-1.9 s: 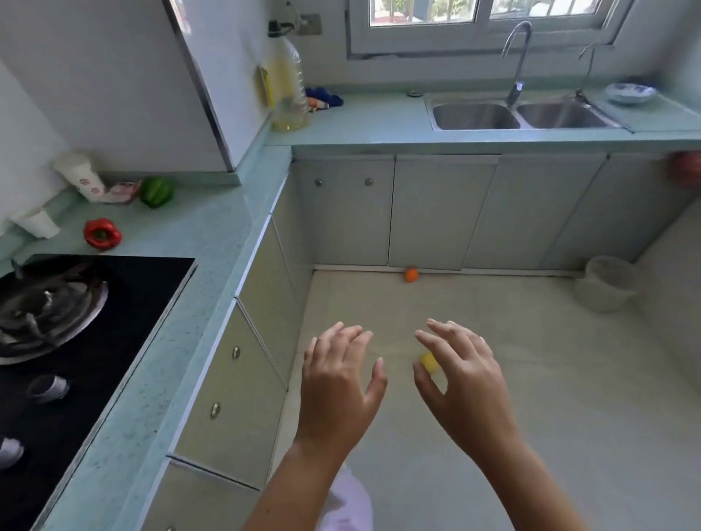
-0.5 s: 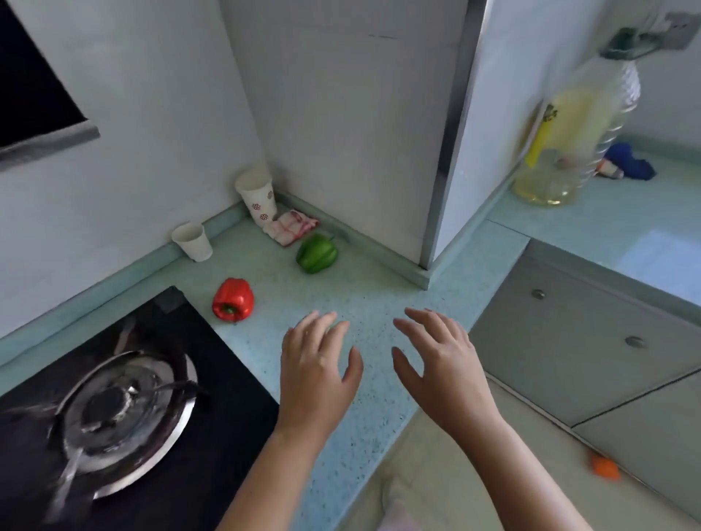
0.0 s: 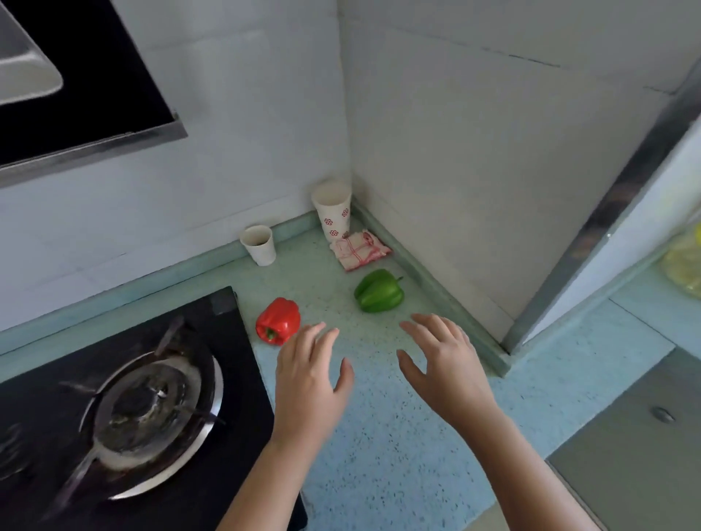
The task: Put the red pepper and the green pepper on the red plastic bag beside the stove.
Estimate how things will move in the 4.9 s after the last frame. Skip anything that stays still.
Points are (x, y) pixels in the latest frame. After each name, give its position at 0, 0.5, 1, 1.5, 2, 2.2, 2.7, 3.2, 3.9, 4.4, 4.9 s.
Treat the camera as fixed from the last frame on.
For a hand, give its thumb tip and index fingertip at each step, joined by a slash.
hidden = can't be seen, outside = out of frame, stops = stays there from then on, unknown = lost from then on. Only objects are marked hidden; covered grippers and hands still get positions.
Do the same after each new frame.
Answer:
red bell pepper: (278, 321) (278, 321) (285, 320) (285, 320) (295, 328) (294, 333) (235, 399) outside hidden hidden hidden
green bell pepper: (379, 291) (379, 291) (371, 294) (374, 294) (375, 300) (370, 304) (304, 364) outside hidden hidden hidden
left hand: (345, 357)/(332, 334) (301, 329)/(290, 315) (303, 331)/(282, 306) (303, 332)/(281, 303) (313, 339)/(291, 308) (312, 344)/(285, 311) (258, 404)/(218, 368) outside unknown
right hand: (402, 353)/(405, 329) (368, 314)/(367, 288) (356, 303)/(359, 279) (371, 310)/(363, 276) (368, 310)/(368, 275) (363, 316)/(362, 278) (293, 388)/(287, 328) outside unknown

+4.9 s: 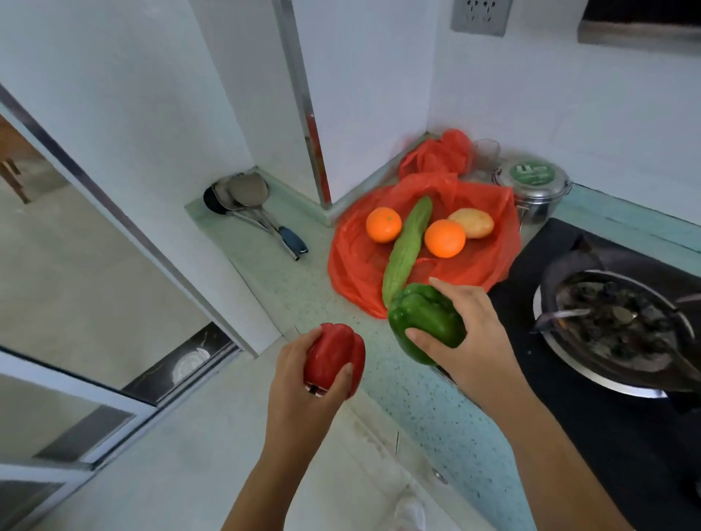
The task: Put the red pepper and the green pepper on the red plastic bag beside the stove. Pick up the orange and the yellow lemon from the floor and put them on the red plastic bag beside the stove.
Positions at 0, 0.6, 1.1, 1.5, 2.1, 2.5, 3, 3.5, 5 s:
red bell pepper: (334, 359) (316, 272) (341, 220) (364, 218) (381, 209) (382, 209) (379, 204) (364, 201) hidden
green bell pepper: (426, 322) (391, 275) (393, 240) (416, 235) (430, 231) (430, 231) (428, 226) (417, 223) hidden
left hand: (350, 368)/(326, 329) (333, 285)/(319, 253) (357, 236)/(355, 210) (375, 236)/(377, 213) (389, 228)/(392, 208) (388, 228)/(392, 209) (387, 217)/(391, 203) (401, 257)/(418, 246) outside
right hand: (406, 332)/(424, 276) (382, 285)/(408, 247) (391, 249)/(421, 222) (412, 245)/(443, 222) (424, 244)/(454, 224) (424, 244)/(454, 223) (429, 245)/(457, 230) (419, 282)/(447, 273) unknown

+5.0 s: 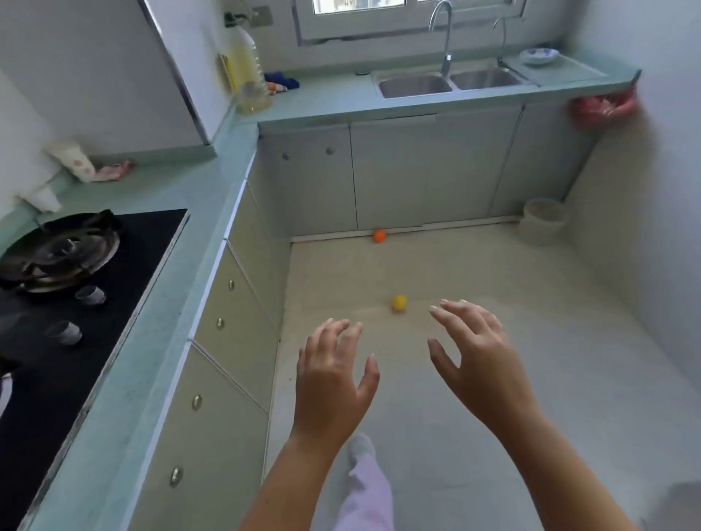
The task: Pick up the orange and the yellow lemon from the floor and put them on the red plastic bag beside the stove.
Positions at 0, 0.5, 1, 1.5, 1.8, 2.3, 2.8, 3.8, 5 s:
left hand: (367, 354)/(357, 327) (363, 214)/(358, 205) (373, 174)/(367, 170) (402, 121)/(397, 118) (399, 115)/(396, 114) (387, 89)/(388, 90) (398, 91)/(403, 92) (402, 136)/(409, 135) (413, 248)/(419, 248)
right hand: (434, 336)/(433, 311) (409, 200)/(413, 191) (404, 155)/(406, 152) (425, 108)/(426, 108) (423, 105)/(426, 105) (405, 83)/(412, 85) (414, 83)/(424, 86) (417, 143)/(426, 147) (415, 270)/(421, 276)

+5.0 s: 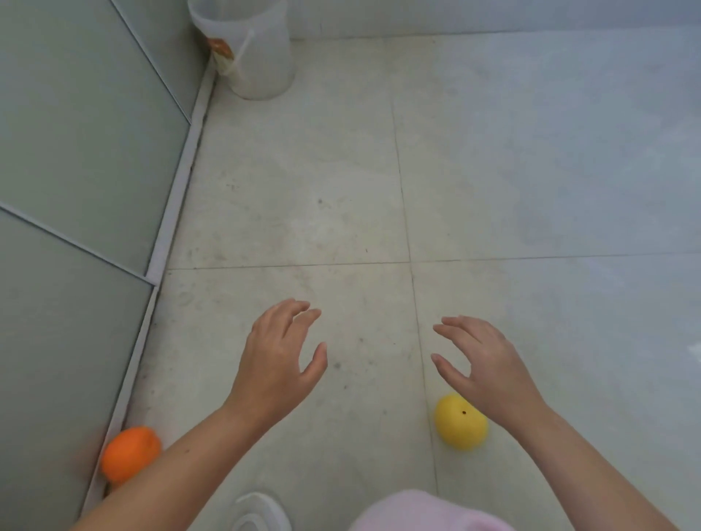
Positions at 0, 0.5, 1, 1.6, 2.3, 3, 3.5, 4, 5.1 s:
orange: (131, 455) (131, 455) (131, 455) (131, 455) (131, 455) (147, 452) (144, 470) (162, 463) hidden
yellow lemon: (461, 422) (461, 422) (449, 424) (381, 381) (234, 369) (235, 379) (239, 384) (242, 387) hidden
left hand: (321, 341)/(313, 314) (343, 380)/(337, 355) (337, 394)/(329, 370) (263, 417)/(258, 394) (153, 461)/(141, 443) (168, 457)/(146, 438) (163, 481)/(143, 460) (161, 459)/(144, 442) unknown
right hand: (436, 353)/(437, 332) (435, 421)/(441, 389) (432, 440)/(435, 396) (367, 404)/(363, 360) (216, 386)/(206, 344) (216, 392)/(208, 352) (219, 396)/(212, 355) (221, 401)/(215, 356) unknown

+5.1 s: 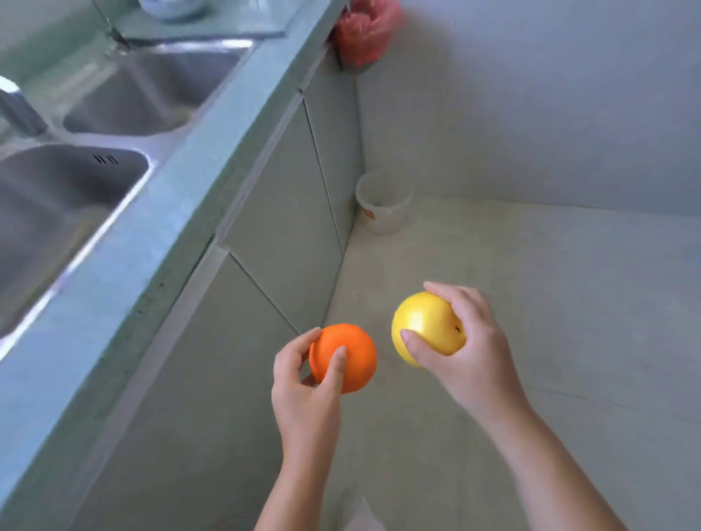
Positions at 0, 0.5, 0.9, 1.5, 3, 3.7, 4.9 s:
orange: (343, 358) (313, 201) (369, 32) hidden hidden hidden hidden
yellow lemon: (428, 328) (529, 82) hidden hidden hidden hidden hidden
left hand: (341, 349)/(325, 330) (319, 192)/(286, 143) (382, 15)/outside unknown
right hand: (403, 336)/(418, 285) (480, 61)/(513, 2) unknown

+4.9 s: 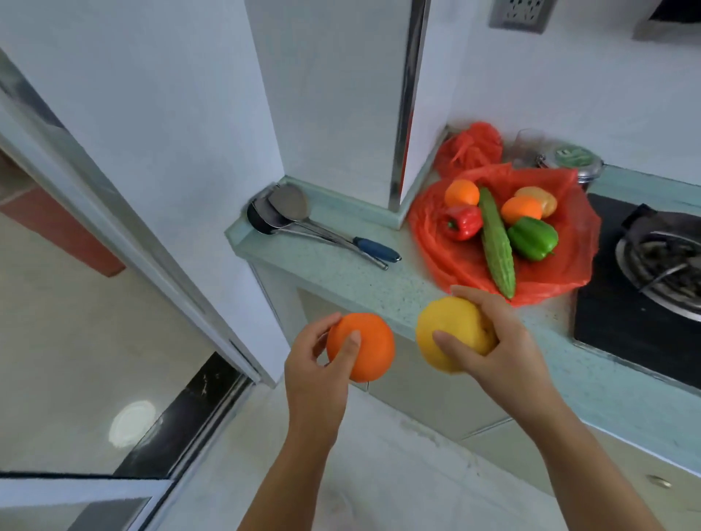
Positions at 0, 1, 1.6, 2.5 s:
orange: (360, 347) (476, 224) (475, 237) (476, 229)
yellow lemon: (455, 334) (536, 240) (544, 243) (515, 194)
left hand: (358, 330)/(345, 314) (477, 223)/(474, 209) (472, 237)/(470, 227) (472, 195)/(465, 189)
right hand: (432, 338)/(450, 291) (523, 234)/(547, 213) (531, 236)/(554, 221) (501, 190)/(522, 171)

